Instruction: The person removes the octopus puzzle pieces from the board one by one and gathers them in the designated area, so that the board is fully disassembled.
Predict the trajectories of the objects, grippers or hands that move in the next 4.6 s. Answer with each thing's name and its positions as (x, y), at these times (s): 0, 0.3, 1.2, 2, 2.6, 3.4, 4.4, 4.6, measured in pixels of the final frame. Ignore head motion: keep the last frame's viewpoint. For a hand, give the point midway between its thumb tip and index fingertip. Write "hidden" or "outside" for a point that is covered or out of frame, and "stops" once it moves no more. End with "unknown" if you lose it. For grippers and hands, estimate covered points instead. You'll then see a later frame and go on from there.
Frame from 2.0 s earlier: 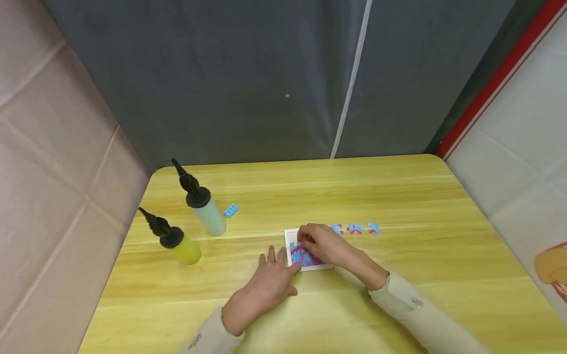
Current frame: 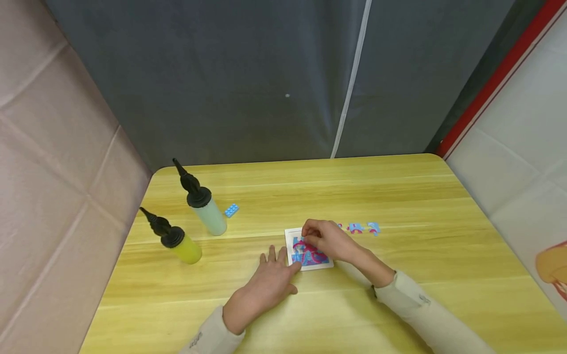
blue puzzle edge piece with pink tentacle: (299, 243) (304, 242) (321, 242) (338, 245) (342, 248) hidden hidden hidden
right hand: (304, 241) (308, 241) (326, 241) (344, 243) (347, 246) (320, 243) (308, 241) (309, 240)

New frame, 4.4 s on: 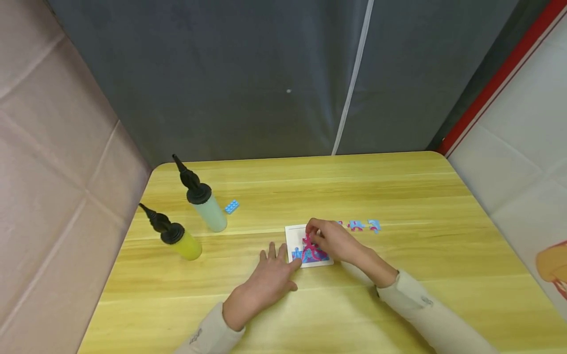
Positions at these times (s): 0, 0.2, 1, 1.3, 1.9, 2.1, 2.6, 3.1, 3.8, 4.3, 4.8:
mostly pink puzzle piece: (309, 243) (310, 242) (321, 242) (325, 243) (336, 242) (338, 242) (343, 242) (348, 243) (357, 244) (362, 245) (362, 245)
right hand: (308, 239) (309, 237) (323, 238) (326, 239) (335, 238) (338, 238) (345, 238) (350, 237) (359, 238) stops

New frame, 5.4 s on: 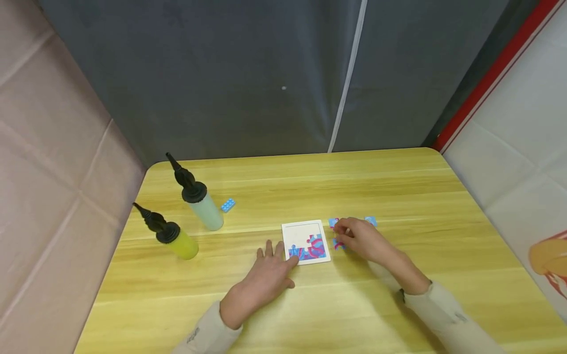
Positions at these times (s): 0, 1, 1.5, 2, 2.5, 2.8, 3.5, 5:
blue puzzle edge piece with pink curve: (316, 241) (316, 241) (316, 240) (320, 236) (332, 236) (339, 235) (353, 236) (376, 241)
right hand: (337, 237) (320, 241) (321, 238) (326, 234) (338, 233) (345, 233) (359, 232) (382, 237)

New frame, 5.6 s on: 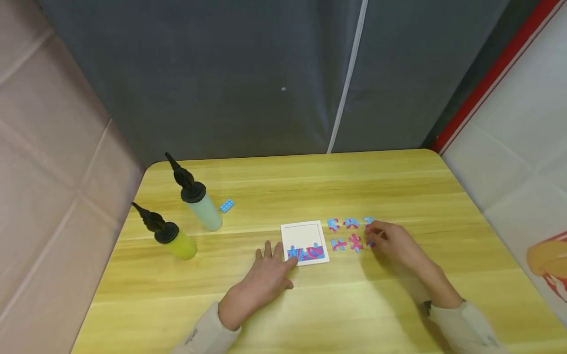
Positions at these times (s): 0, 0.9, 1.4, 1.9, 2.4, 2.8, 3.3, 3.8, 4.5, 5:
mostly blue puzzle corner piece: (293, 253) (293, 253) (294, 254) (295, 253) (303, 250) (312, 248) (321, 249) (330, 254) (340, 261) (344, 264)
right hand: (368, 238) (304, 250) (298, 254) (298, 253) (306, 248) (317, 248) (327, 249) (336, 252) (345, 259) (348, 263)

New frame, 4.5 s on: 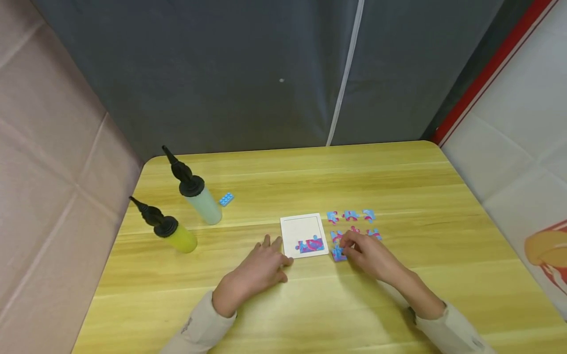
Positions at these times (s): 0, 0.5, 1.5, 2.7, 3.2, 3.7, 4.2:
blue, pink and purple puzzle edge piece: (305, 247) (305, 247) (305, 247) (306, 247) (315, 247) (322, 248) (331, 249)
right hand: (344, 252) (347, 256) (316, 247) (312, 245) (321, 246) (328, 247) (336, 247)

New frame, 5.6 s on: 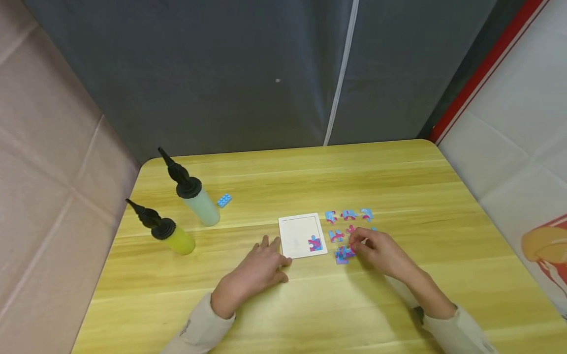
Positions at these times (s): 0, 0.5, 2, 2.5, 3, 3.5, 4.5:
blue, pink and purple puzzle edge piece: (347, 252) (356, 253) hidden hidden hidden hidden (359, 256)
pink and blue puzzle corner piece: (315, 244) (315, 244) (314, 244) (315, 244) (321, 243) (330, 241) (348, 243)
right hand: (354, 249) (362, 250) (318, 245) (319, 245) (325, 241) (334, 240) (353, 241)

